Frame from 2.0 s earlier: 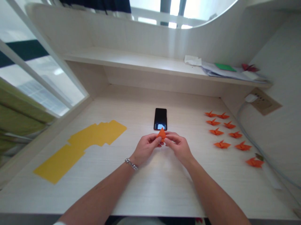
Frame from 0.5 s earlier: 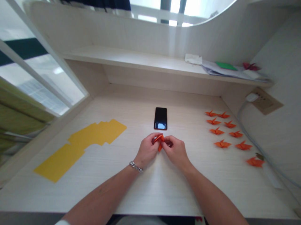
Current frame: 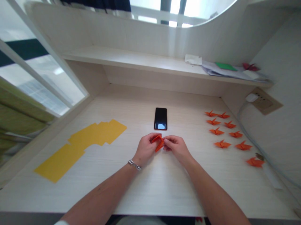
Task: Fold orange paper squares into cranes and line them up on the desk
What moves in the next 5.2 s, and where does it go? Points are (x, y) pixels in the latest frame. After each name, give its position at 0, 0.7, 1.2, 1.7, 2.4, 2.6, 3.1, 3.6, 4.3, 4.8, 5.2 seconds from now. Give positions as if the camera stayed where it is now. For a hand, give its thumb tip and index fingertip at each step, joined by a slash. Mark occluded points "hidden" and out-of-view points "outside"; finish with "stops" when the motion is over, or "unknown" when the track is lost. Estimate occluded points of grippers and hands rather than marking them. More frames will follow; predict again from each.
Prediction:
partly folded orange paper crane: (159, 142) (160, 144) (161, 145) (162, 147) (162, 151) (162, 151) (162, 151) (162, 150) (161, 150) (160, 148) (160, 145)
left hand: (162, 140)/(162, 135) (161, 145)/(165, 138) (164, 144)/(166, 140) (165, 144)/(166, 150) (165, 150)/(165, 155) (165, 150)/(165, 155) (165, 151)/(165, 155) (165, 152)/(165, 155) (165, 151)/(166, 154) (164, 146)/(165, 150) (162, 142)/(165, 138)

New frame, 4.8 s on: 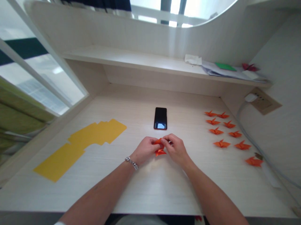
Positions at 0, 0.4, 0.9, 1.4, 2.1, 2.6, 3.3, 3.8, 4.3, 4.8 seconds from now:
partly folded orange paper crane: (160, 148) (160, 144) (164, 140) (165, 143) (165, 144) (165, 146) (164, 144) (162, 146) (163, 149) (163, 153)
left hand: (164, 146)/(165, 149) (162, 142)/(164, 138) (159, 135)/(163, 132) (162, 141)/(165, 137) (163, 141)/(166, 138) (164, 143)/(167, 138) (164, 140)/(167, 137) (165, 143)/(166, 142) (165, 145)/(166, 147) (166, 148)/(167, 149)
right hand: (164, 140)/(162, 142) (163, 142)/(162, 140) (166, 138)/(165, 135) (164, 141)/(165, 138) (165, 142)/(165, 139) (165, 143)/(164, 140) (165, 141)/(163, 138) (165, 142)/(162, 140) (165, 141)/(163, 140) (164, 143)/(163, 142)

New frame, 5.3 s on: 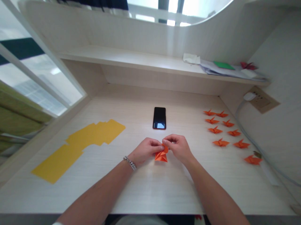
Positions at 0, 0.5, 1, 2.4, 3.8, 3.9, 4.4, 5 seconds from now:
partly folded orange paper crane: (162, 154) (162, 152) (160, 143) (161, 144) (167, 139) (168, 139) (166, 139) (165, 141)
left hand: (165, 149)/(166, 152) (164, 148)/(164, 152) (162, 141)/(163, 139) (162, 141)/(161, 135) (166, 147)/(165, 139) (166, 149)/(165, 139) (165, 145)/(164, 139) (163, 141)/(164, 138)
right hand: (164, 142)/(163, 143) (166, 138)/(164, 141) (161, 141)/(163, 140) (163, 143)/(164, 140) (169, 134)/(170, 133) (170, 133)/(171, 133) (168, 135)/(169, 133) (166, 137)/(166, 135)

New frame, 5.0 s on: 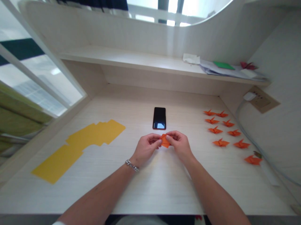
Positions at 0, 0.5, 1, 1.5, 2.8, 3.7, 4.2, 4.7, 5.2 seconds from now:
partly folded orange paper crane: (165, 141) (164, 141) (161, 138) (160, 138) (161, 139) (162, 138) (161, 140) (160, 142) (158, 142)
left hand: (163, 141)/(164, 139) (162, 139)/(161, 137) (161, 138)/(158, 133) (161, 140)/(160, 136) (162, 141)/(161, 136) (163, 143)/(163, 135) (160, 137)/(161, 132) (161, 144)/(163, 135) (159, 143)/(162, 136)
right hand: (166, 137)/(167, 135) (166, 137)/(166, 137) (164, 140)/(162, 139) (163, 141)/(161, 139) (162, 144)/(162, 141) (164, 140)/(161, 140) (165, 141)/(163, 141) (165, 142)/(162, 139) (162, 143)/(158, 141)

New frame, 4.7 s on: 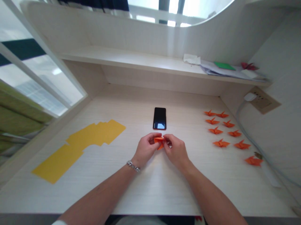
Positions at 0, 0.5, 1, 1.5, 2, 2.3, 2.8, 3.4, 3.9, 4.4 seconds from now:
left hand: (161, 144)/(163, 135) (159, 143)/(162, 136) (163, 142)/(162, 139) (163, 140)/(163, 138) (159, 141)/(161, 139) (162, 140)/(162, 137) (162, 140)/(163, 138) (163, 143)/(165, 138) (165, 143)/(165, 137) (166, 145)/(167, 140)

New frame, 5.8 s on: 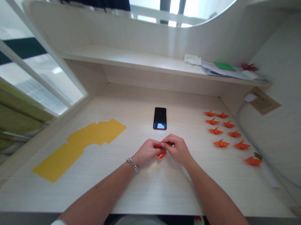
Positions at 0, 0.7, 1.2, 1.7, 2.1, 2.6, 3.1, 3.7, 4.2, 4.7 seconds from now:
partly folded orange paper crane: (161, 151) (158, 142) (157, 142) (157, 140) (157, 141) (155, 139) (156, 140) (163, 140) (165, 141) (165, 142)
left hand: (165, 151)/(165, 155) (159, 142)/(161, 135) (155, 143)/(161, 135) (154, 142)/(159, 134) (156, 141)/(158, 134) (155, 139)/(157, 132) (157, 139)/(158, 133) (162, 141)/(164, 134) (162, 138)/(166, 137) (163, 139)/(166, 138)
right hand: (162, 144)/(160, 145) (160, 142)/(163, 142) (159, 144)/(162, 142) (158, 146)/(164, 143) (159, 149)/(164, 143) (158, 144)/(163, 143) (159, 149)/(163, 143) (165, 139)/(164, 138) stops

